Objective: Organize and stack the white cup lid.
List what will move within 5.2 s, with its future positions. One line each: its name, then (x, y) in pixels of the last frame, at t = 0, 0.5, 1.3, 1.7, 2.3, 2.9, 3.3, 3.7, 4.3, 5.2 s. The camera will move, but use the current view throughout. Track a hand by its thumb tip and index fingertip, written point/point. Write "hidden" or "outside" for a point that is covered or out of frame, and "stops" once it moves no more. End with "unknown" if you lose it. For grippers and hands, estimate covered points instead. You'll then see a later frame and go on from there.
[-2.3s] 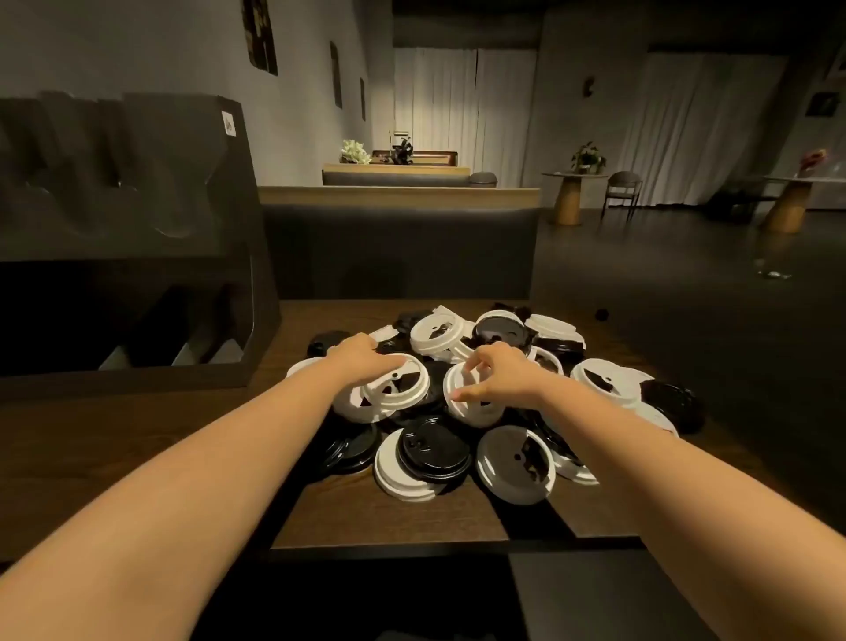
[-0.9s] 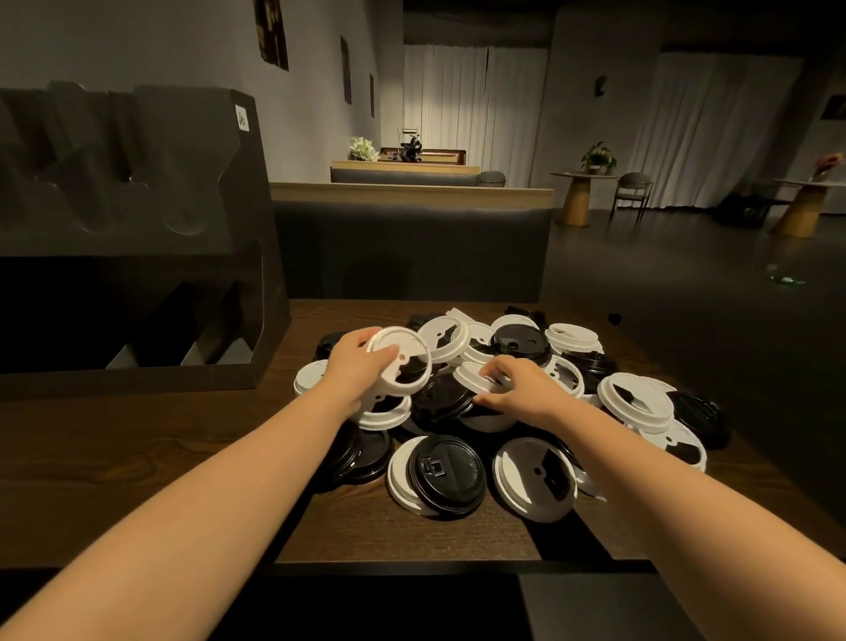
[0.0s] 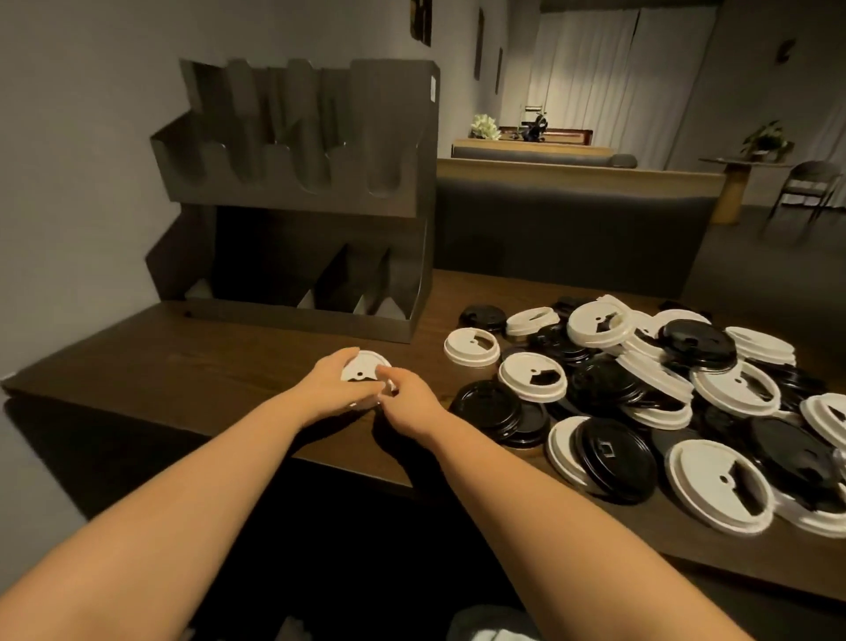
white cup lid: (366, 371) (290, 355) (280, 359) stops
black cup lid: (486, 407) (486, 407) (512, 402) (537, 415) (451, 369) (406, 391) (364, 358) (346, 352) stops
black cup lid: (527, 423) (527, 423) (527, 423) (527, 423) (527, 423) (527, 423) (527, 423) (457, 373) (429, 391) (388, 365)
white cup lid: (533, 377) (533, 377) (533, 377) (533, 377) (533, 377) (533, 377) (533, 377) (533, 377) (483, 363) (480, 359)
left hand: (383, 380)/(359, 348) (289, 370)/(292, 348) (472, 402)/(470, 379) (466, 402)/(472, 386) (425, 356)/(439, 353) (424, 389)/(407, 363) (369, 372)/(356, 347) (408, 384)/(423, 355) (441, 408)/(419, 373) (447, 334)/(448, 337)
right hand: (383, 396)/(378, 370) (374, 400)/(364, 387) (494, 373)/(477, 353) (482, 391)/(489, 359) (464, 383)/(481, 341) (428, 409)/(426, 363) (429, 408)/(421, 389) (434, 409)/(438, 368) (486, 390)/(517, 346) (470, 375)/(479, 375)

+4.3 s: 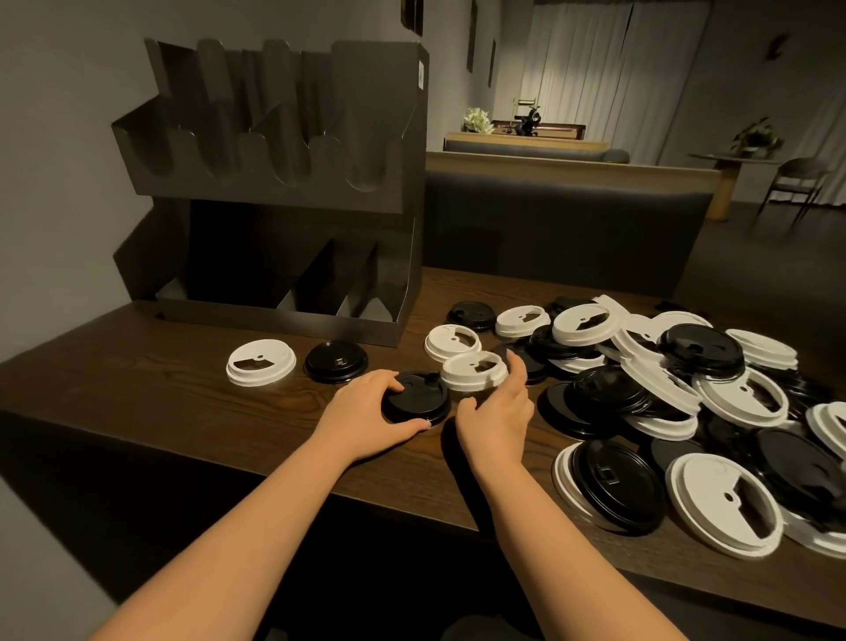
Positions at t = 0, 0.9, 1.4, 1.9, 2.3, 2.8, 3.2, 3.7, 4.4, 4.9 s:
white cup lid: (660, 385) (660, 385) (660, 385) (678, 370) (671, 365) (654, 304) (614, 293) (627, 291) (624, 305) (610, 314)
black cup lid: (416, 399) (375, 370) stops
white cup lid: (473, 371) (476, 364) (544, 327) (648, 323) (653, 300) (620, 290) (608, 283) (613, 291) (617, 295) hidden
left hand: (429, 418)/(405, 380) (435, 339)/(437, 341) (487, 314)/(515, 320) (572, 325)/(581, 318) (592, 321)/(592, 299) (541, 290)/(562, 293) (566, 294)/(583, 294) (582, 305)/(597, 299) (549, 308)/(578, 305) (543, 312)/(576, 308)
right hand: (477, 399)/(509, 352) (460, 383)/(469, 383) (492, 357)/(515, 318) (628, 356)/(652, 369) (628, 363)/(646, 360) (637, 312)/(635, 307) (584, 320)/(587, 311) (585, 328)/(612, 302) (582, 341)/(629, 286) (570, 353)/(601, 290)

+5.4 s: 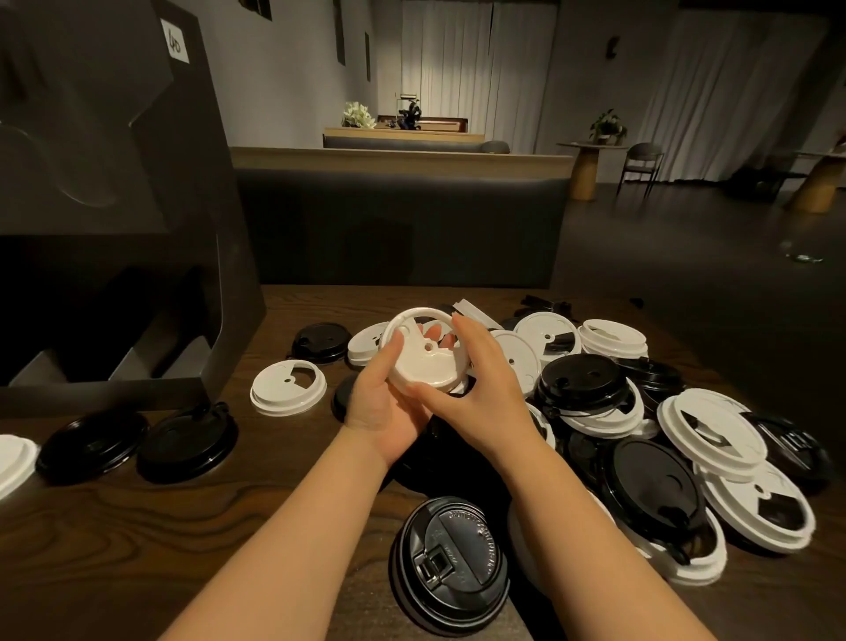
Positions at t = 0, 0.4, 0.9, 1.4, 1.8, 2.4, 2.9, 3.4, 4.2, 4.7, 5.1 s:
white cup lid: (426, 350) (408, 357) (403, 361) (399, 364) hidden hidden hidden hidden hidden hidden hidden
white cup lid: (516, 361) (503, 356) (477, 317) (443, 329) (427, 370) (386, 351) (409, 363) (393, 362) (378, 337) (220, 388) (103, 422)
left hand: (407, 331)/(433, 326) (409, 351)/(417, 330) (394, 327)/(414, 327) (361, 311)/(428, 328) (382, 317)/(442, 339) (379, 351)/(385, 317) (397, 354)/(412, 328) (392, 336)/(400, 328) (359, 336)/(363, 332) (187, 401)/(164, 375) outside
right hand: (408, 380)/(445, 311) (480, 371)/(485, 369) (463, 356)/(462, 362) (424, 382)/(450, 355) (407, 385)/(451, 385) (402, 396)/(446, 312) (406, 402)/(429, 316) (419, 347)/(409, 306) (378, 347)/(391, 300) (218, 406)/(249, 376) (89, 449)/(104, 399)

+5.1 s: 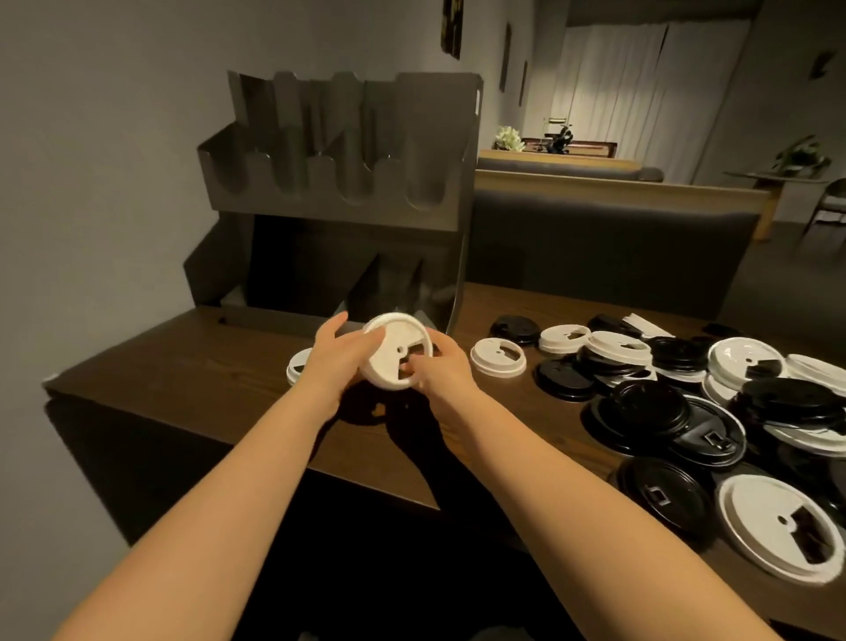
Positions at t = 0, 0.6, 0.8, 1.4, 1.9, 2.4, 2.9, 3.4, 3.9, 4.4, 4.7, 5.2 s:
white cup lid: (395, 350) (318, 343) (315, 347) (324, 357) (315, 356) stops
white cup lid: (780, 527) (780, 527) (780, 527) (780, 527) (780, 527) (780, 527) (780, 527) (800, 530) (815, 448) (719, 409) (662, 414) hidden
white cup lid: outside outside outside outside outside outside outside outside outside (814, 391) (702, 412) (690, 400)
left hand: (379, 334)/(349, 312) (290, 337)/(299, 331) (283, 337)/(292, 338) (298, 337)/(300, 333) (390, 341)/(375, 315) (627, 364)/(604, 337) (710, 405)/(685, 377) (811, 567)/(769, 477) (805, 458)/(781, 380) (723, 364)/(704, 368) (665, 352)/(668, 386) (677, 348)/(693, 363)
right hand: (407, 361)/(410, 333) (370, 367)/(357, 340) (366, 376)/(343, 333) (346, 377)/(336, 345) (391, 372)/(400, 341) (635, 378)/(640, 346) (772, 427)/(749, 417) (845, 439)/outside outside (802, 416)/(817, 408) (706, 454)/(732, 434) (680, 437)/(714, 352)

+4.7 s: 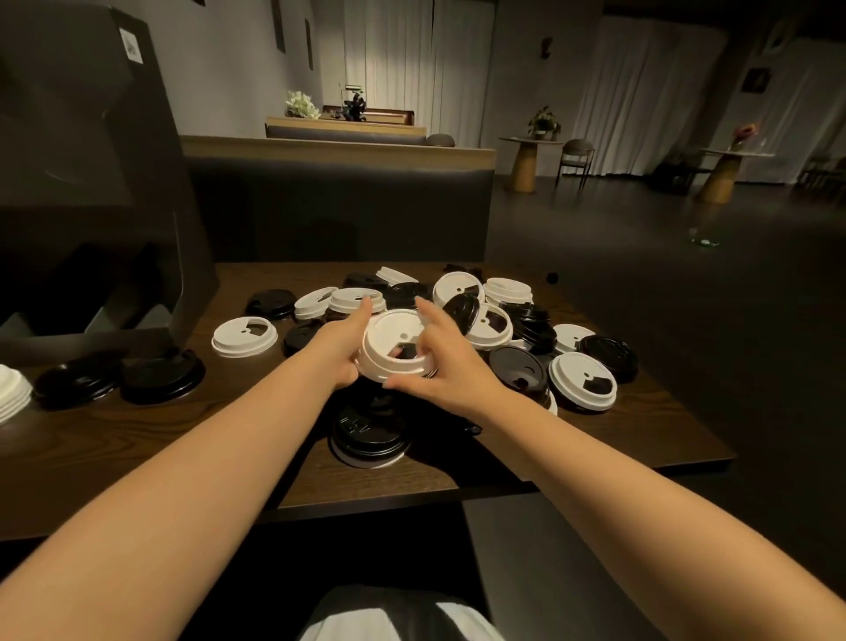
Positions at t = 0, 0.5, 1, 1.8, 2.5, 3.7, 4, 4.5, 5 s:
white cup lid: (399, 344) (383, 336) (376, 346) (385, 324) (367, 302) hidden hidden hidden hidden
white cup lid: (488, 325) (488, 325) (488, 325) (488, 325) (483, 318) (375, 316) (378, 319) (374, 317) (361, 314)
left hand: (370, 298)/(382, 327) (368, 292)/(387, 303) (382, 299)/(389, 307) (376, 313)/(373, 312) (373, 310)/(371, 295) (355, 275)/(371, 298) (380, 302)/(375, 315) (359, 298)/(361, 296) (345, 286)/(359, 298)
right hand: (388, 379)/(411, 356) (366, 371)/(389, 290) (366, 383)/(376, 299) (421, 301)/(431, 288) (469, 336)/(494, 340) (375, 347)/(394, 277) (385, 348)/(391, 275) (385, 327)/(387, 294) (374, 332)/(368, 294)

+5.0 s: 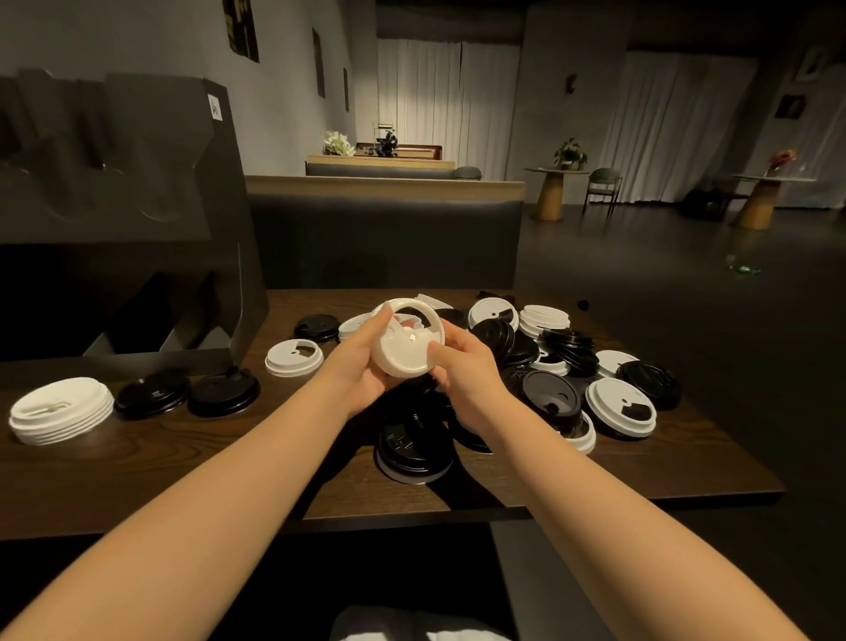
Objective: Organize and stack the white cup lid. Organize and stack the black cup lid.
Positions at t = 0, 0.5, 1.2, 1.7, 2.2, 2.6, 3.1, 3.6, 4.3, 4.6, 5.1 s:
white cup lid: (407, 337) (414, 342) (360, 335) (220, 339) (108, 351) (40, 363) (48, 386) (55, 387) (60, 390) stops
left hand: (394, 311)/(405, 322) (397, 318)/(403, 322) (365, 331)/(347, 327) (209, 349)/(183, 343) (90, 352)/(71, 344) outside/(8, 355) (17, 370)/(27, 383) (18, 381)/(25, 390) (156, 330)/(159, 314) (246, 331)/(246, 309) (424, 415)/(400, 365)
right hand: (419, 354)/(414, 319) (434, 335)/(438, 308) (364, 346)/(373, 316) (232, 361)/(266, 319) (123, 367)/(144, 337) (118, 393)/(82, 355) (99, 408)/(89, 362) (104, 413)/(78, 367) (164, 338)/(176, 315) (251, 335)/(262, 311) (431, 347)/(436, 339)

